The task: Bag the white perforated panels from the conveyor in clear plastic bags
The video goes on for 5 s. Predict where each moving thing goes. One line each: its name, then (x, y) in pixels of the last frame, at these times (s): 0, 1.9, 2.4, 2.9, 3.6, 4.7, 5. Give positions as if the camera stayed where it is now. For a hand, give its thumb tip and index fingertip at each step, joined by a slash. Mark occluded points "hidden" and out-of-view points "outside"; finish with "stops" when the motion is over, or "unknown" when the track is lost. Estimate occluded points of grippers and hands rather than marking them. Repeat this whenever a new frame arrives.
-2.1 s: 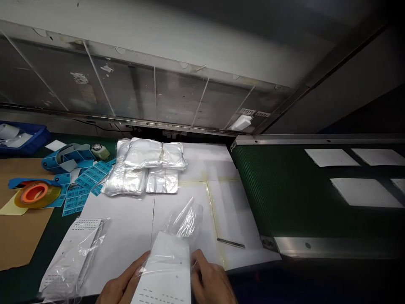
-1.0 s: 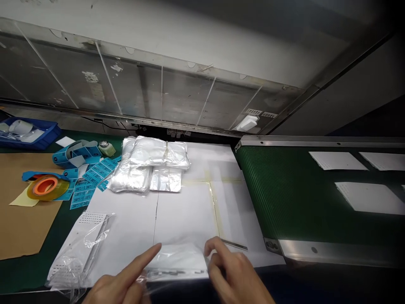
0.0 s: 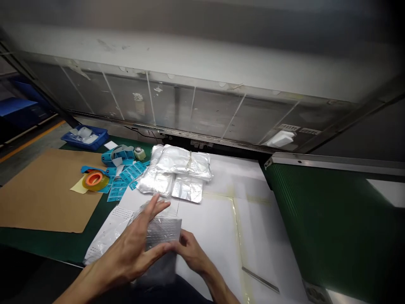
white perforated panel stack: (159, 248) hidden (153, 224) stops
clear plastic bag: (157, 247) hidden (152, 223) stops
white perforated panel: hidden hidden (237, 201) (204, 235) (209, 230) hidden hidden
white perforated panel: (389, 193) (389, 193) (334, 215) (228, 258) (205, 235) (215, 251) (214, 252)

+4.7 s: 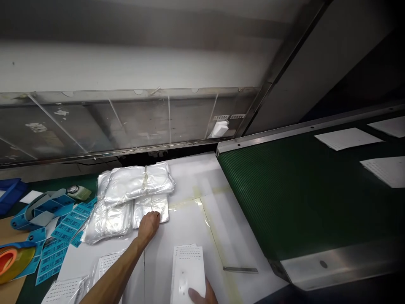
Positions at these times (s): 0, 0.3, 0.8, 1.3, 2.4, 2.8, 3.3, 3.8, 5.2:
white perforated panel: (188, 274) (188, 275) (194, 268) (163, 252) (156, 270) (192, 255) outside outside outside
clear plastic bag: (152, 209) (152, 209) (152, 211) (156, 253) (147, 279) (148, 282) (165, 262) (140, 268) (161, 271)
left hand: (161, 218)/(158, 218) (161, 218)/(159, 217) (157, 226)/(160, 227) (158, 262)/(161, 270) (142, 283)/(145, 294) (132, 292)/(137, 281) (140, 253)/(147, 246) (134, 275)/(139, 263) (137, 289)/(148, 268)
right hand: (195, 286)/(193, 269) (194, 283)/(194, 268) (198, 268)/(200, 248) (169, 264)/(165, 275) (163, 280)/(163, 291) (197, 252)/(194, 248) outside outside (185, 284)/(190, 263)

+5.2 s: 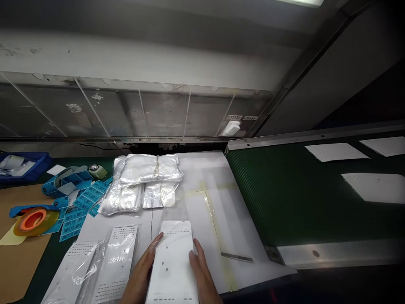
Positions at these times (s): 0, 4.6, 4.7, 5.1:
white perforated panel: (173, 263) hidden hidden (92, 269)
clear plastic bag: (173, 236) hidden hidden (82, 277)
white perforated panel: (337, 151) hidden (295, 124) (144, 259)

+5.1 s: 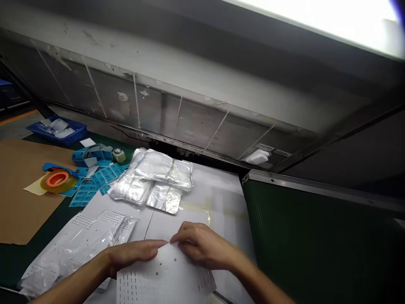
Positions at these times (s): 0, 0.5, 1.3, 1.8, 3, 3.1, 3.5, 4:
white perforated panel: (165, 277) (168, 276) (190, 270) (198, 255) (188, 209) (189, 209) (205, 234) (184, 254)
clear plastic bag: hidden hidden (166, 197) (167, 197) (169, 196) (172, 196) (148, 237) (178, 247)
left hand: (161, 247)/(177, 247) (152, 287)/(167, 253) (173, 209)/(171, 207) (172, 204)/(170, 204) (175, 194)/(173, 196) (175, 193)/(173, 195) (139, 216)/(137, 218) (166, 261)/(163, 271)
right hand: (183, 241)/(167, 240) (181, 277)/(184, 245) (201, 272)/(205, 264) (214, 262)/(223, 251) (197, 213)/(207, 212) (197, 213)/(207, 211) (208, 245)/(205, 238) (185, 275)/(179, 279)

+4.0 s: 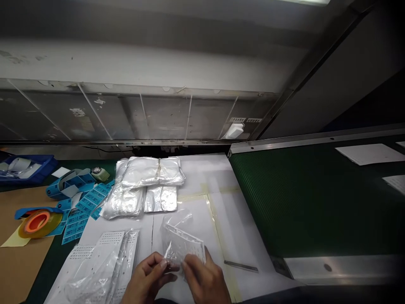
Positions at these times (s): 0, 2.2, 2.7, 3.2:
white perforated panel: (185, 245) (151, 299) (139, 284) (100, 290)
clear plastic bag: (177, 241) (160, 272) (129, 300) (95, 302)
left hand: (167, 258)/(167, 269) (133, 286)/(144, 271) outside/(118, 281) unknown

